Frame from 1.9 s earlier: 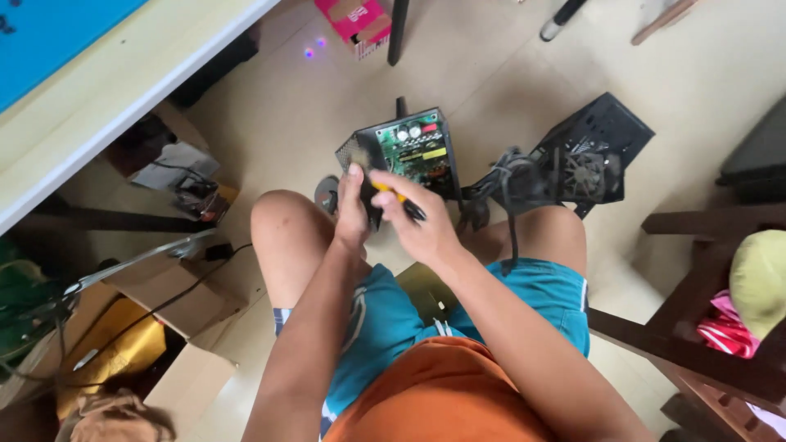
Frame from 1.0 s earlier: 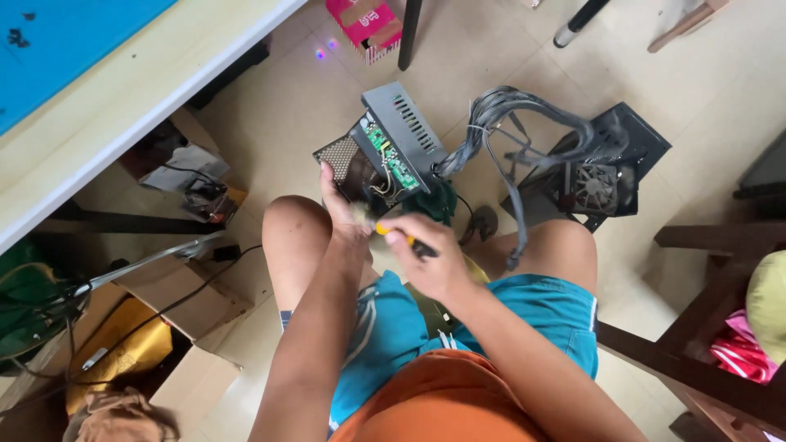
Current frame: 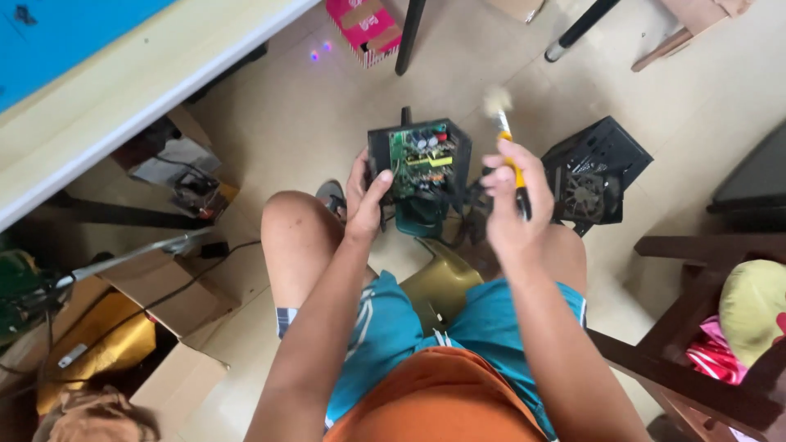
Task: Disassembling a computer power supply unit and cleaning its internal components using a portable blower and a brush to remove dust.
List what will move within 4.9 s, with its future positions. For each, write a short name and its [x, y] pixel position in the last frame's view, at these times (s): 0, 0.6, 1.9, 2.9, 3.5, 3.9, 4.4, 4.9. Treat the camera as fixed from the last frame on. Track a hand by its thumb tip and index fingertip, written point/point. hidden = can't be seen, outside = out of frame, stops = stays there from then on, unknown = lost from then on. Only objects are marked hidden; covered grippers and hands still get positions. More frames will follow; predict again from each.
open power supply unit with circuit board and cables: [419, 161] [414, 169] [404, 154] [409, 146] [421, 154] [432, 165] [437, 170] [436, 170]
yellow and black paintbrush: [508, 151] [464, 197] [486, 178] [472, 192] [467, 194] [483, 164] [482, 191] [490, 188]
left hand: [391, 170]/[376, 142] [411, 182]/[372, 156] [401, 177]/[370, 159] [414, 194]/[370, 162] [428, 194]/[382, 160] [437, 201]/[390, 162] stops
right hand: [503, 171]/[495, 147] [453, 192]/[456, 186] [483, 186]/[477, 169] [469, 200]/[460, 192] [461, 199]/[456, 187] [474, 172]/[468, 155] [482, 192]/[471, 186] [477, 198]/[472, 196]

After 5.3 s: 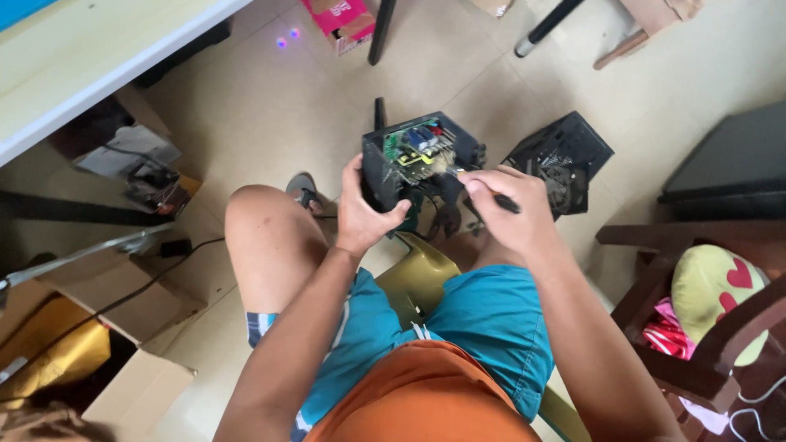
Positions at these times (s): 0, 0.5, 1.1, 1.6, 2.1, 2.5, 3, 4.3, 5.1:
open power supply unit with circuit board and cables: [418, 157] [416, 160] [411, 161] [421, 169] [415, 158] [405, 155] [411, 160] [376, 154] [379, 152]
yellow and black paintbrush: [474, 183] [438, 194] [487, 160] [492, 134] [457, 210] [453, 194] [413, 176] [407, 253] [417, 233]
left hand: [409, 201]/[363, 153] [411, 207]/[364, 152] [408, 209]/[363, 156] [413, 212]/[366, 155] [418, 202]/[367, 156] [404, 191]/[358, 155] [388, 194]/[366, 160] [342, 169]/[347, 159] [344, 169]/[358, 163]
right hand: [467, 184]/[457, 182] [433, 196]/[421, 190] [483, 159]/[470, 157] [496, 139]/[481, 141] [453, 213]/[458, 214] [442, 217]/[443, 215] [407, 192]/[402, 175] [401, 251]/[393, 238] [413, 241]/[405, 226]

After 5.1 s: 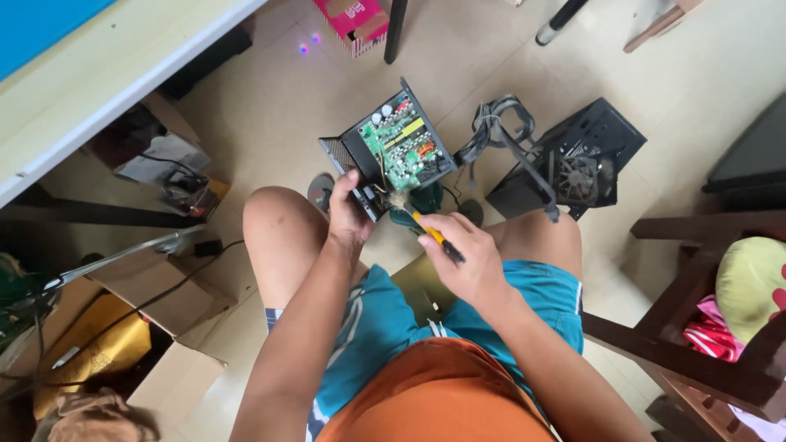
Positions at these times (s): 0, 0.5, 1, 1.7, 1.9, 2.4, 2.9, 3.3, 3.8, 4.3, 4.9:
open power supply unit with circuit board and cables: [393, 149] [421, 152] [418, 150] [412, 153] [422, 135] [427, 143] [421, 137] [462, 187] [510, 168] [442, 182] [428, 185]
yellow and black paintbrush: [427, 227] [394, 161] [509, 103] [473, 154] [479, 166] [505, 167] [536, 168] [520, 149] [564, 188] [509, 193] [481, 182]
left hand: [358, 167]/[373, 161] [393, 188]/[376, 154] [397, 180]/[376, 149] [354, 184]/[340, 131] [353, 179]/[343, 141] [424, 200]/[374, 145] [400, 175]/[370, 141] [426, 204]/[410, 162] [364, 179]/[367, 179] [392, 162]/[417, 167] [376, 170]/[403, 179]
right hand: [424, 235]/[415, 220] [395, 165]/[384, 150] [495, 130]/[481, 119] [453, 155]/[451, 141] [451, 162]/[453, 155] [436, 184]/[432, 185] [523, 176]/[522, 167] [513, 171]/[510, 156] [547, 182]/[548, 174] [487, 192]/[485, 185] [466, 189]/[468, 179]

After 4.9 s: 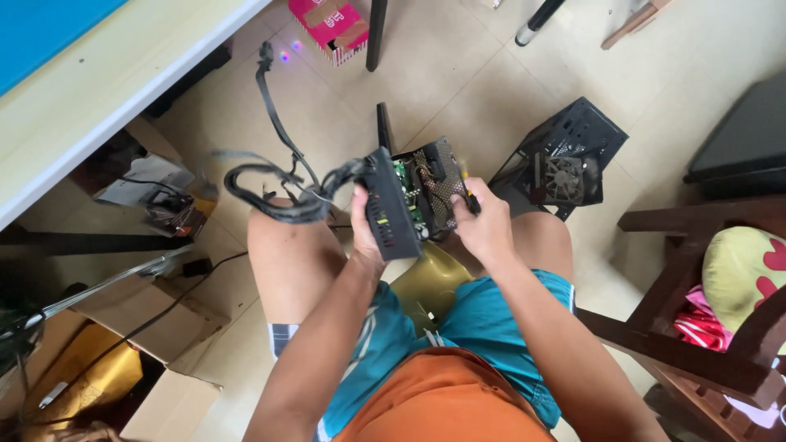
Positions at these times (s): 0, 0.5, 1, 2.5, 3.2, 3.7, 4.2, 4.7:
open power supply unit with circuit board and cables: [415, 196] [406, 195] [421, 212] [402, 206] [412, 222] [382, 204] [396, 212] [380, 222]
yellow and black paintbrush: [468, 190] [506, 167] [457, 158] [424, 212] [456, 178] [423, 251] [413, 208] [453, 269]
left hand: [361, 184]/[389, 191] [352, 177]/[383, 185] [393, 187]/[414, 200] [363, 185]/[385, 193] [369, 193]/[416, 166] [325, 175]/[370, 150] [362, 165]/[390, 161] [336, 192]/[407, 166]
right hand: [454, 198]/[455, 188] [501, 175]/[493, 170] [455, 159]/[460, 154] [420, 224]/[420, 211] [456, 173]/[450, 172] [418, 268]/[414, 249] [407, 236]/[406, 209] [452, 279]/[437, 265]

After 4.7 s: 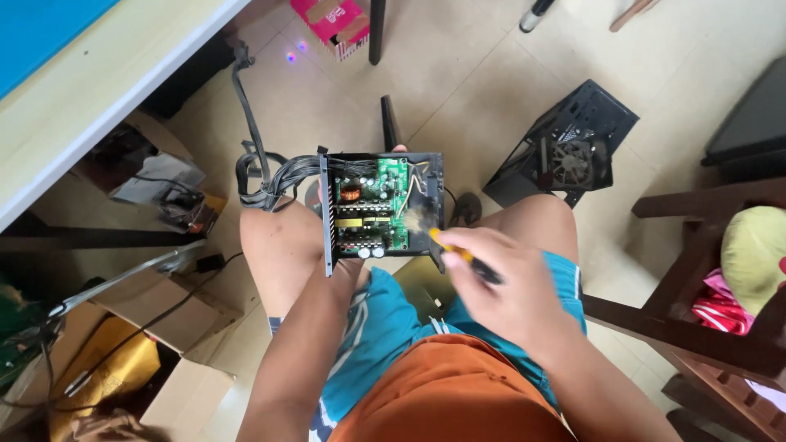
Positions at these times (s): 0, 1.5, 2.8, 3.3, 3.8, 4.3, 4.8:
open power supply unit with circuit board and cables: [381, 206] [409, 226] [399, 223] [388, 223] [388, 221] [393, 222] [396, 221]
yellow and black paintbrush: [451, 247] [430, 147] [476, 158] [466, 165] [472, 166] [477, 168] [479, 168]
left hand: [335, 177]/[407, 150] [375, 181]/[400, 192] [356, 195]/[401, 177] [353, 192]/[403, 174] [357, 192]/[412, 176] [357, 186]/[417, 173] [357, 179]/[422, 170]
right hand: [450, 257]/[435, 243] [417, 194]/[421, 159] [462, 219]/[476, 165] [443, 229]/[456, 179] [450, 224]/[464, 179] [457, 221]/[467, 181] [460, 220]/[468, 184]

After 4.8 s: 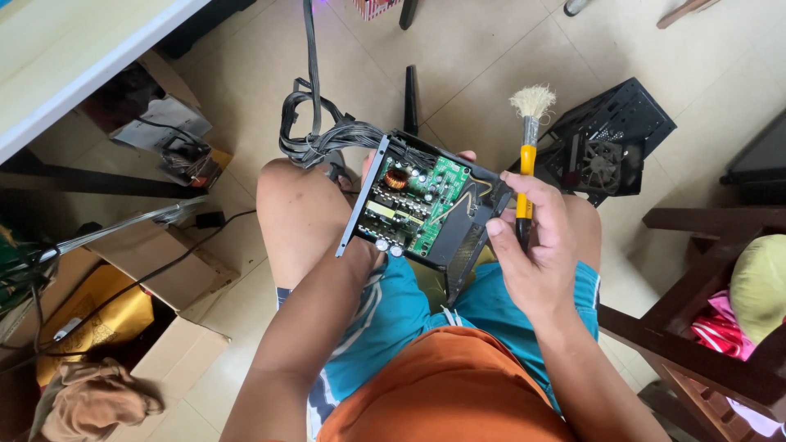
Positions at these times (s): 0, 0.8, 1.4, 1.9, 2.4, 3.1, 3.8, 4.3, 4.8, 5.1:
open power supply unit with circuit board and cables: [424, 209] [429, 209] [433, 210] [442, 209] [434, 209] [437, 211] [434, 211] [433, 210] [433, 210] [433, 192]
yellow and black paintbrush: [528, 165] [528, 168] [526, 169] [565, 161] [523, 151] [544, 171] [541, 173] [540, 173] [541, 174] [500, 175]
left hand: [386, 156]/[455, 156] [389, 150]/[466, 156] [393, 144]/[475, 157] [392, 142]/[483, 156] [409, 147]/[464, 166] [422, 159]/[454, 158] [413, 167]/[451, 161] [423, 162]/[459, 161] [417, 158]/[456, 155] [400, 142]/[471, 147]
right hand: [497, 218]/[512, 181] [497, 218]/[509, 183] [499, 219]/[511, 183] [552, 191]/[547, 169] [488, 220]/[452, 182] [468, 213]/[444, 182] [463, 214]/[447, 192] [459, 212]/[448, 194] [460, 214]/[451, 195] [477, 215]/[479, 181]

